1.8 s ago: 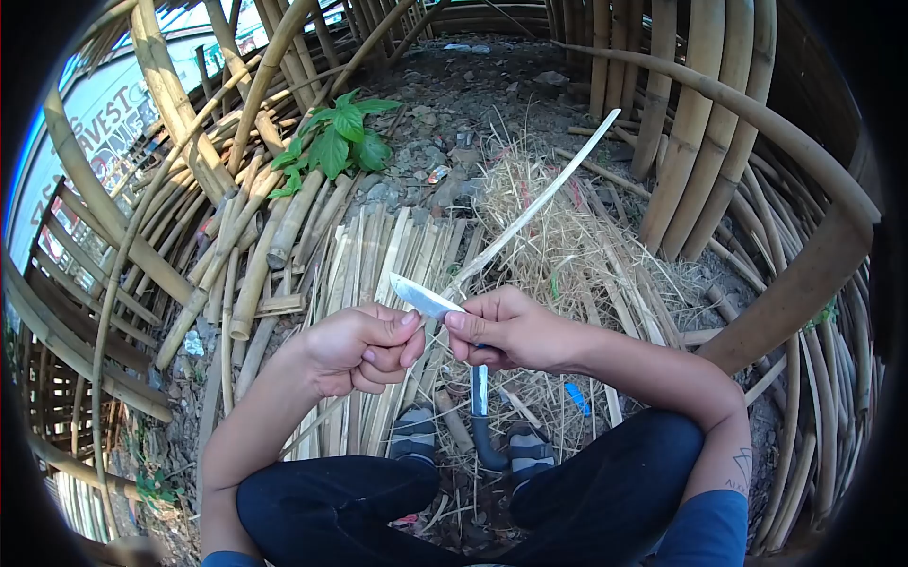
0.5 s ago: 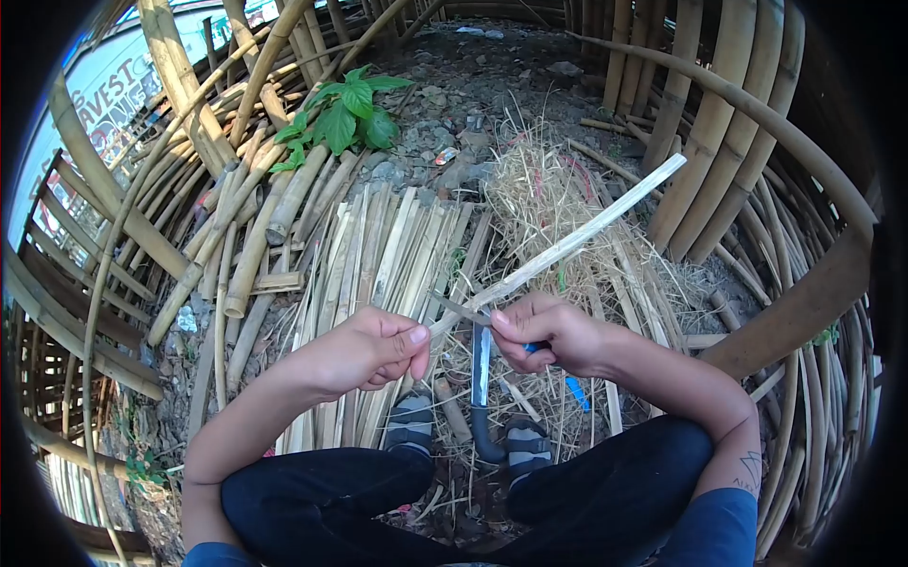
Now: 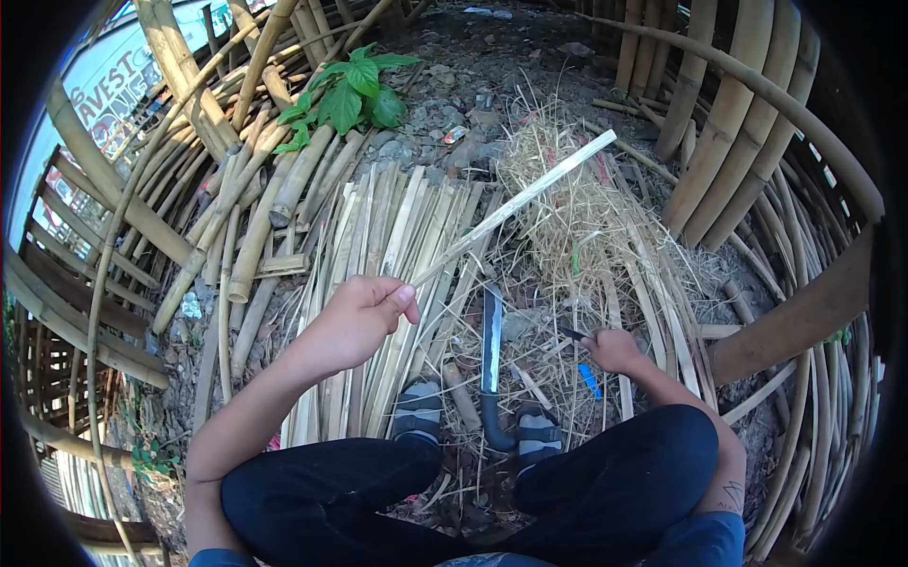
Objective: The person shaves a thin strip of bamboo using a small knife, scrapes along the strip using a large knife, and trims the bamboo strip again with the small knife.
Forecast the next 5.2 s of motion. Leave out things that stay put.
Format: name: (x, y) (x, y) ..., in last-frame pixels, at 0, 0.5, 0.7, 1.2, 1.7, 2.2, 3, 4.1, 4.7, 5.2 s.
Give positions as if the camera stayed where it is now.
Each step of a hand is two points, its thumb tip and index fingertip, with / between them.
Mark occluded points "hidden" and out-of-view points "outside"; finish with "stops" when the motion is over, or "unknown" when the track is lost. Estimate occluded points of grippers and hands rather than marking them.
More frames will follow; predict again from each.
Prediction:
thin bamboo strip: (497, 217) (491, 249) (479, 241) (428, 255) (376, 390) (377, 395) (383, 389) (464, 213) (500, 280) (509, 285)
small blue-handled knife: (583, 337) (584, 378) stops
large dark machete: (491, 357) (499, 348) (498, 348) (542, 302) (486, 334) (489, 332) (505, 326) (533, 312) (522, 315) (525, 316)
left hand: (410, 291)/(410, 322) (438, 281)/(426, 293) (424, 280)/(416, 288) (387, 302)/(382, 309) (434, 357)/(435, 365) (448, 354)/(448, 360) (426, 360)/(430, 372) (484, 280)/(492, 255) (450, 222)/(478, 245) (453, 233)/(486, 255)
right hand: (579, 337)/(595, 341) (474, 403)/(498, 407) (481, 400)/(496, 407) (546, 379)/(553, 392) (490, 392)/(501, 398) (489, 384)/(503, 395) (494, 384)/(511, 392) (515, 367)/(508, 384) (512, 371)/(515, 388) (515, 367)/(517, 387)

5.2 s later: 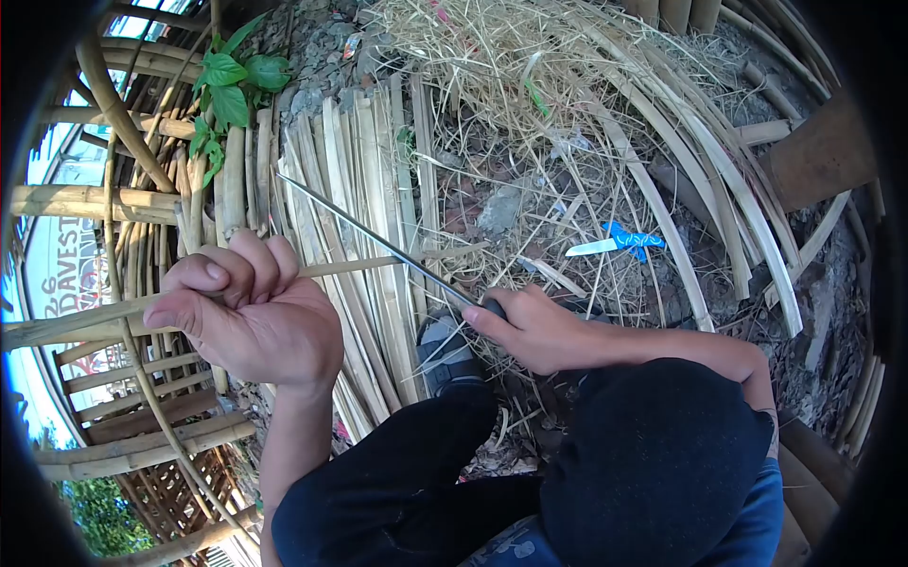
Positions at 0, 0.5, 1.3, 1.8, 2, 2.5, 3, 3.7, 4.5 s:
thin bamboo strip: (306, 271) (297, 270) (311, 280) (309, 285) (309, 285) (297, 281) (280, 293) stops
large dark machete: (411, 262) (398, 266) (423, 263) (411, 269) (429, 265) (417, 271) (480, 272) (402, 283) (394, 277)
left hand: (141, 319)/(216, 280) (140, 313)/(210, 280) (144, 334)/(221, 310) (146, 336)/(222, 318) (146, 340)/(224, 321) (143, 331)/(215, 303) (141, 336)/(205, 309) (146, 320)/(200, 305) (160, 303)/(199, 284)
right hand: (473, 311)/(500, 323) (471, 321)/(498, 325) (479, 313)/(498, 320) (483, 321)/(504, 328) (487, 314)/(509, 330) (484, 319)/(508, 331) (506, 306)/(530, 331) (478, 325)/(510, 339) (478, 323)/(502, 332)

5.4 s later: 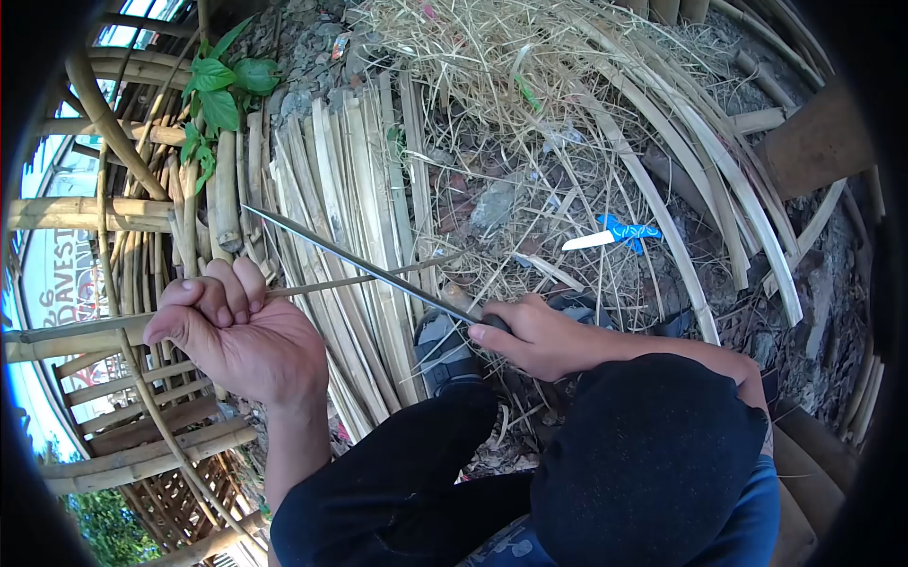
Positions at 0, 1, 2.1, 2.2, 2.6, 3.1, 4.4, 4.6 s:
thin bamboo strip: (277, 293) (271, 305) (275, 302) (275, 304) (272, 306) (228, 313) (220, 312) (220, 326)
large dark machete: (392, 279) (402, 277) (406, 276) (436, 273) (446, 269) (429, 268) (533, 173) (497, 189)
left hand: (152, 315)/(194, 293) (142, 343)/(194, 316) (139, 346)/(198, 313) (139, 349)/(196, 317) (139, 353)/(196, 319) (97, 358)/(132, 341) (80, 432)/(111, 418) (91, 413)/(138, 397)
right hand: (477, 323)/(502, 340) (473, 325)/(495, 337) (484, 323)/(505, 336) (485, 317)/(507, 334) (493, 310)/(514, 329) (487, 307)/(513, 318) (548, 235)/(555, 256) (532, 247)/(533, 276)

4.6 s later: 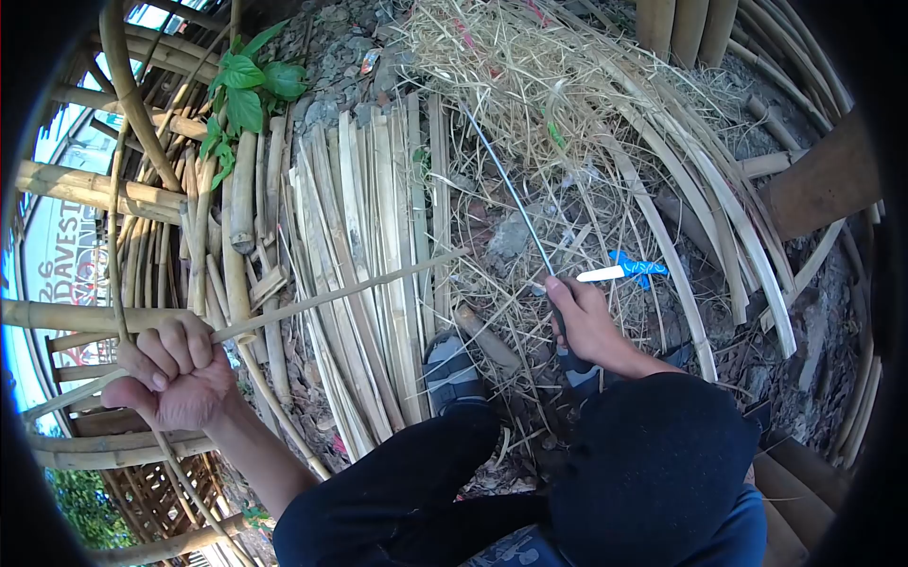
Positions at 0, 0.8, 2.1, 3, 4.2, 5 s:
thin bamboo strip: (255, 323) (327, 301) hidden (317, 297) (314, 298) (309, 286)
large dark machete: (526, 220) (421, 283) (420, 292) (450, 289) (437, 295) (449, 286)
left hand: (100, 396)/(157, 386) (176, 355)/(253, 340) unknown
right hand: (555, 276)/(552, 303) (483, 334)/(505, 351) (495, 344)/(508, 357) (497, 338)/(513, 353) stops

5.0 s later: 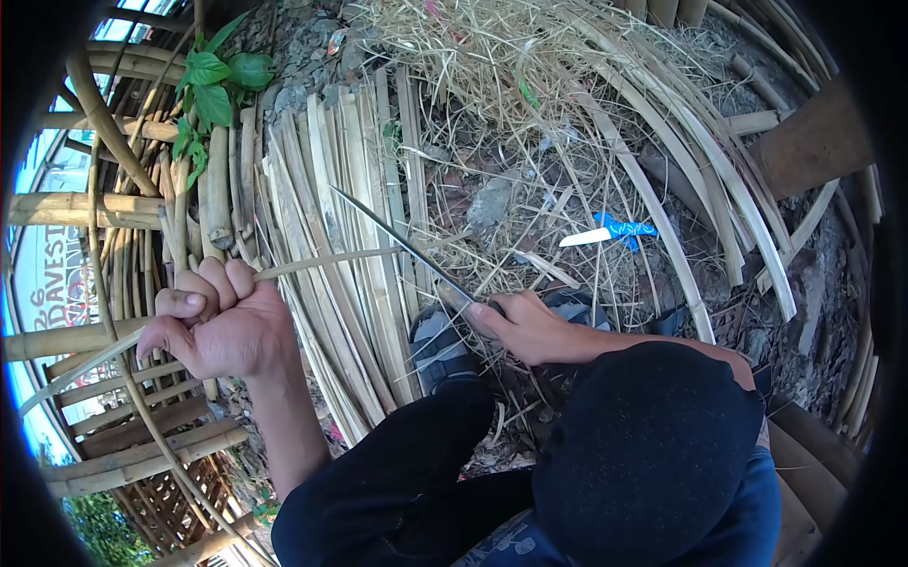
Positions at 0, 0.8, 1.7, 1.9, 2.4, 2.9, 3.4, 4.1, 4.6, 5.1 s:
large dark machete: (423, 259) (404, 265) (402, 249) (371, 253) (412, 243) (369, 251) (384, 242) (411, 247) stops
left hand: (130, 334)/(196, 312) (130, 326)/(191, 302) (129, 312)/(188, 291) (128, 310)/(192, 293) (136, 298)/(196, 298) (126, 321)/(189, 293) (128, 329)/(190, 301) (129, 331)/(192, 303) (127, 337)/(192, 308) (129, 348)/(205, 330)
right hand: (476, 310)/(494, 324) (470, 315)/(485, 331) (456, 300)/(474, 325) (452, 299)/(469, 323) (455, 286)/(472, 311) (440, 295)/(464, 318) (448, 285)/(466, 315) (465, 285)/(483, 317) (474, 288)/(496, 317) (472, 289)/(495, 325)

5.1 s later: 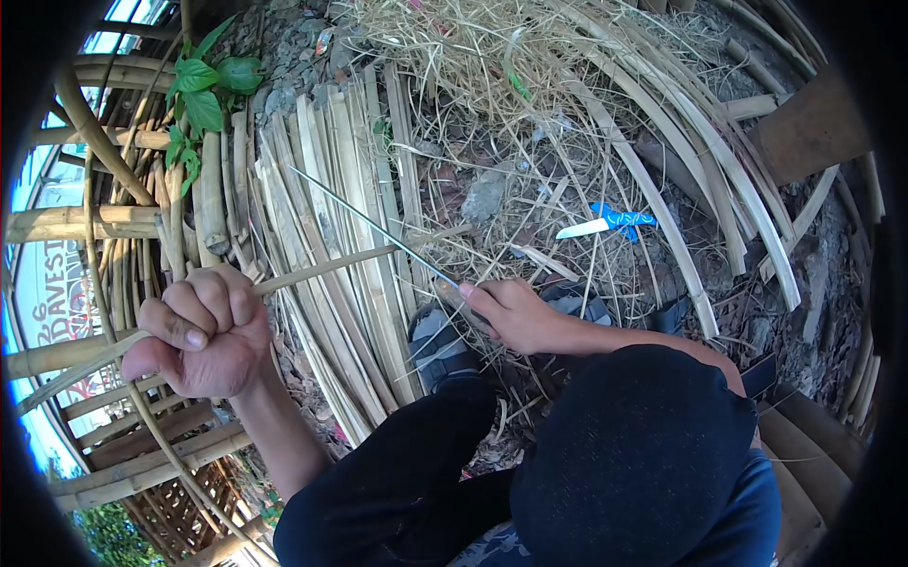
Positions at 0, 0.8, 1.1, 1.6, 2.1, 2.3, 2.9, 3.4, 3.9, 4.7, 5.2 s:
thin bamboo strip: (265, 286) (262, 295) (264, 292) (263, 291) (274, 293) (272, 290) (249, 281) (239, 281) (224, 282) (205, 295) (209, 320)
large dark machete: (403, 247) (421, 254) (398, 263) (432, 256) (415, 256) (395, 261) (434, 249) (444, 252) (428, 247) (520, 167) (369, 239)
left hand: (120, 366)/(192, 345) (117, 382)/(190, 350) (117, 376)/(188, 345) (116, 375)/(183, 344) (120, 385)/(195, 356) (119, 380)/(192, 353) (110, 349)/(174, 330) (115, 335)/(170, 319) (92, 338)/(134, 326) (80, 459)/(105, 439) (85, 481)/(115, 472)
right hand: (465, 287)/(491, 323) (477, 293)/(501, 324) (475, 298)/(493, 325) (479, 289)/(497, 324) (478, 295)/(503, 325) (476, 296)/(503, 328) (481, 288)/(505, 320) (479, 284)/(507, 315) (475, 283)/(500, 309) (533, 225)/(530, 258) (456, 281)/(491, 282)

